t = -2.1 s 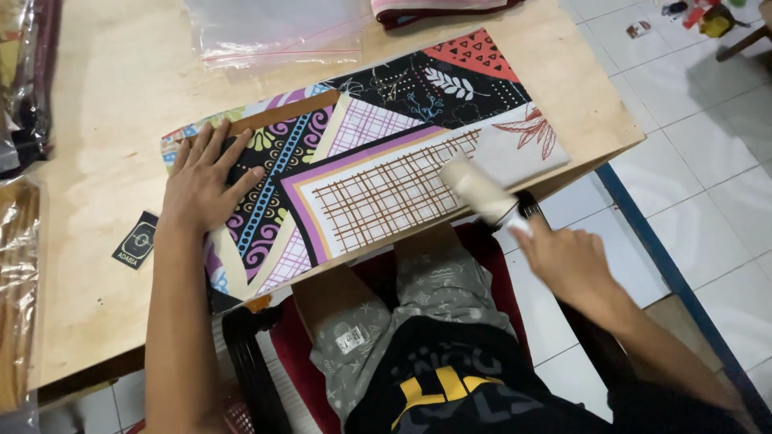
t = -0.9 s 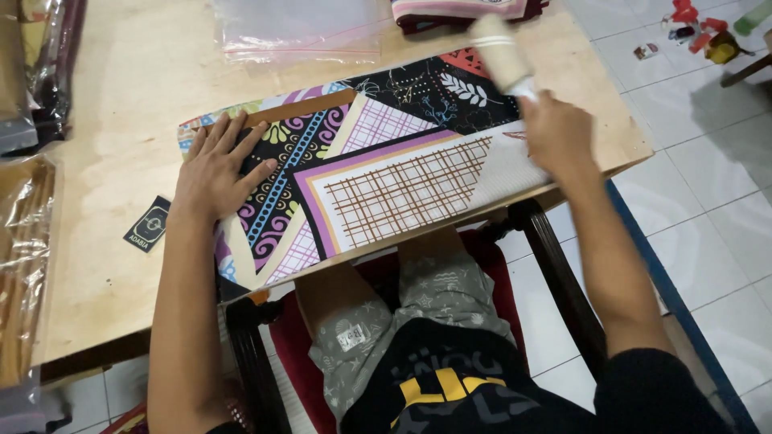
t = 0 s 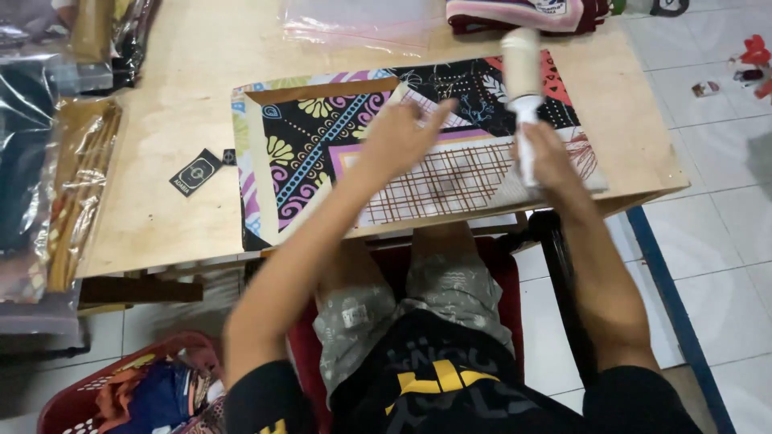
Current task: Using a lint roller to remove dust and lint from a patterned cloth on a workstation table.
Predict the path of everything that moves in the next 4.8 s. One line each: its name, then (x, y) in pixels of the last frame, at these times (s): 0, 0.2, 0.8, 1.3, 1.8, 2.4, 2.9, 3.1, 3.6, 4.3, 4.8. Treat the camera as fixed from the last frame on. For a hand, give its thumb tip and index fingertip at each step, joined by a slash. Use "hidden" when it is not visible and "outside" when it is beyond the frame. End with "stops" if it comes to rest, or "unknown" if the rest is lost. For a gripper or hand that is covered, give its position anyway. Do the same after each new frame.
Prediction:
white lint roller: (523, 82) (467, 100) (446, 90) (193, 114) (342, 87) (290, 93) (225, 114) (227, 112) (275, 106) (260, 111) (306, 154)
left hand: (444, 102)/(420, 121) (479, 103)/(467, 137) (450, 124)/(442, 127) (223, 142)/(213, 146) (351, 119)/(345, 128) (306, 139)/(300, 148) (244, 147)/(240, 156) (247, 145)/(245, 155) (287, 143)/(284, 150) (270, 147)/(268, 159) (317, 193)/(302, 214)
right hand: (525, 123)/(516, 135) (496, 114)/(483, 140) (514, 75)/(521, 58) (511, 68)/(523, 48) stops

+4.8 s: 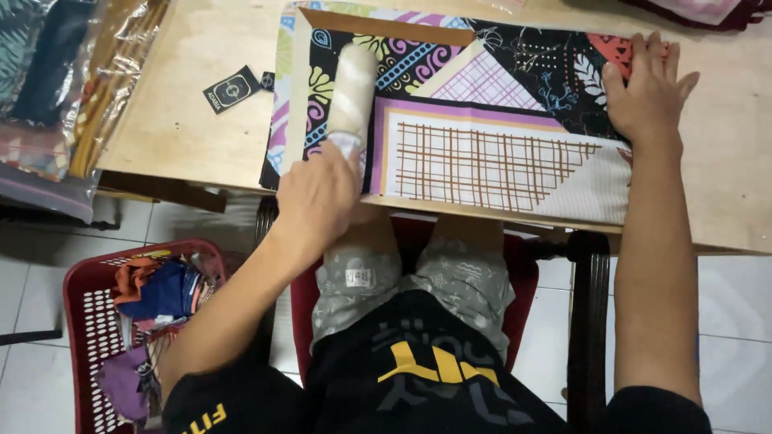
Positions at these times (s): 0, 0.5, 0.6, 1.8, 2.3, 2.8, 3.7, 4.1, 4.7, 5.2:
white lint roller: (350, 106) (267, 150) (328, 183) (340, 161) (334, 15) (371, 84) (407, 144) outside (486, 119) (491, 5)
left hand: (350, 153)/(329, 170) (283, 209)/(257, 215) (321, 231)/(297, 240) (359, 226)/(350, 184) (326, 212)/(334, 184) (329, 208)/(329, 181) (363, 232)/(373, 199) (371, 236)/(371, 202) (456, 216)/(477, 187) (454, 208)/(467, 188)
right hand: (612, 62)/(636, 38) (613, 67)/(637, 38) (613, 66)/(637, 37) (388, 197)/(375, 183) (399, 44)/(383, 21) (428, 89)/(417, 63) (462, 146)/(458, 127) (487, 36)/(491, 10) (542, 131)/(535, 105) (538, 36)/(545, 10)

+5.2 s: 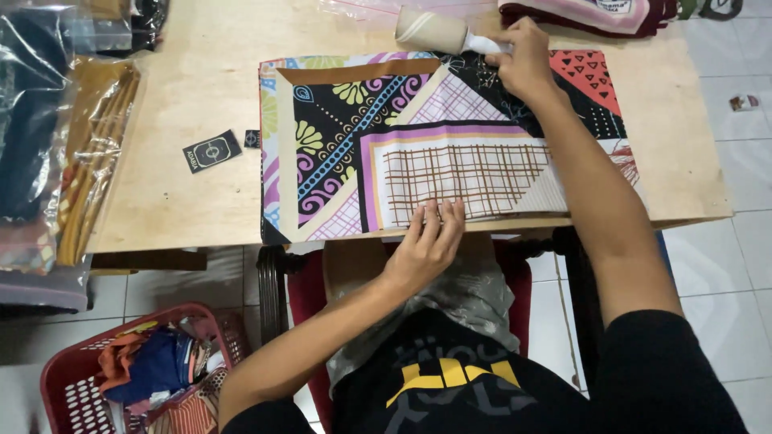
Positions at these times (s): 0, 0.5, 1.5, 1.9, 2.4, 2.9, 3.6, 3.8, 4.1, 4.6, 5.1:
white lint roller: (444, 35) (494, 141) (549, 135) (538, 37) (614, 90) (608, 97) (641, 78) (608, 90) (647, 81) (651, 79) (641, 75)
left hand: (452, 222)/(461, 202) (455, 225)/(469, 205) (530, 259)/(565, 207) (530, 264)/(564, 212) (654, 427)/(702, 423) (657, 414)/(701, 398) (642, 421)/(684, 401) (668, 423)/(708, 401) (668, 429)/(708, 403) outside/(716, 424) outside/(672, 406)
right hand: (491, 57)/(492, 34) (546, 141)/(530, 122) (601, 141)/(587, 120) (579, 64)/(584, 38) (649, 113)/(656, 98) (646, 123)/(645, 106) (673, 119)/(677, 102) (654, 117)/(654, 102) (677, 122)/(679, 102) stops

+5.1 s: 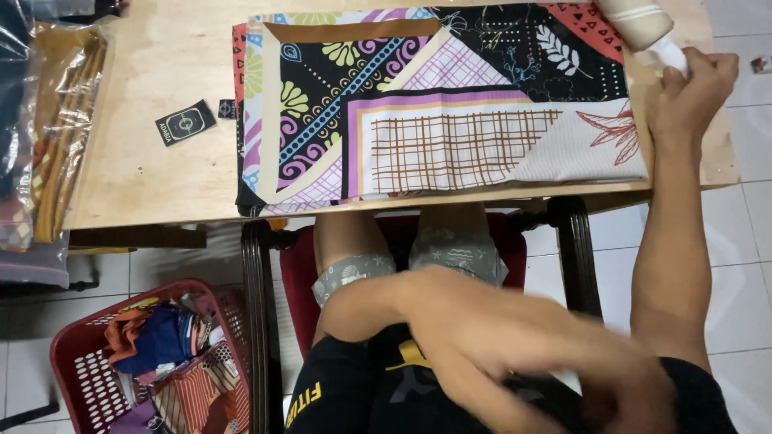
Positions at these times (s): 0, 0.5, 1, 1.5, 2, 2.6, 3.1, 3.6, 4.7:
white lint roller: (643, 23) (642, 25) (628, 51) (616, 36) (622, 50) (629, 112) (635, 136) (593, 156) (595, 100)
left hand: (573, 384)/(625, 350) (361, 135)/(322, 98) (355, 133)/(298, 111) (354, 37)/(309, 11) (332, 34)/(285, 5) stops
right hand: (677, 68)/(680, 49) (667, 70)/(673, 56) (635, 104)/(642, 105) (614, 82)/(634, 77) (625, 97)/(638, 101) (630, 174)/(644, 176) (637, 204)/(653, 202) (604, 218)/(612, 216) (610, 155)/(624, 158)

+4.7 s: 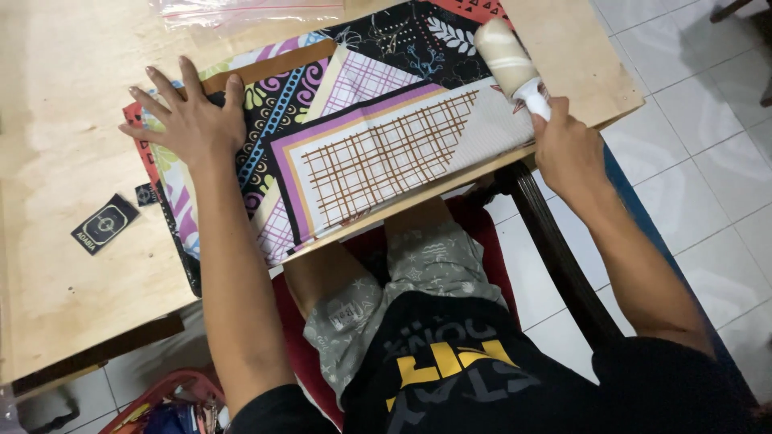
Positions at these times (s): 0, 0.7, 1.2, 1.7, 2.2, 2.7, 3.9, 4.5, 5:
white lint roller: (511, 68) (523, 16) (526, 3) (508, 2) (547, 19) (557, 48) (403, 132) (295, 93) (166, 121)
left hand: (235, 74)/(179, 56) (235, 74)/(180, 58) (236, 75)/(181, 57) (234, 74)/(180, 57) (235, 74)/(179, 56) (217, 69)/(160, 51) (436, 200)/(426, 199) (312, 129)/(314, 143) (204, 149)/(211, 170)
right hand: (540, 116)/(554, 115) (538, 60)/(554, 67) (534, 38)/(550, 43) (522, 36)/(535, 41) (563, 65)/(579, 72) (580, 99)/(586, 111) (442, 192)/(428, 189) (409, 37)/outside (407, 37)/outside

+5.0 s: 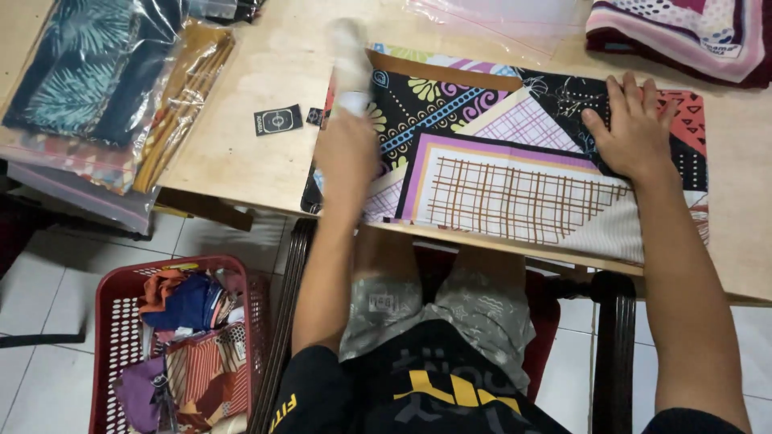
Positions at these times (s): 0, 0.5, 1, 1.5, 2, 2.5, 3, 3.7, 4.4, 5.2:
white lint roller: (351, 77) (335, 94) (349, 147) (391, 191) (388, 201) (318, 155) (338, 83) (344, 82) (348, 11) (349, 31)
left hand: (364, 112)/(356, 131) (343, 132)/(335, 141) (354, 180)/(345, 200) (383, 233)/(365, 247) (372, 245)/(355, 262) (330, 199)/(316, 218) (340, 114)/(334, 131) (353, 112)/(339, 128) (357, 41)/(354, 64) (360, 44)/(356, 66)
right hand: (586, 108)/(611, 75) (589, 110)/(611, 78) (591, 110)/(612, 79) (593, 110)/(613, 80) (593, 111)/(611, 82) (594, 109)/(612, 80) (597, 108)/(610, 82) (593, 114)/(620, 76) (285, 419)/(285, 383) (282, 305)/(296, 297)

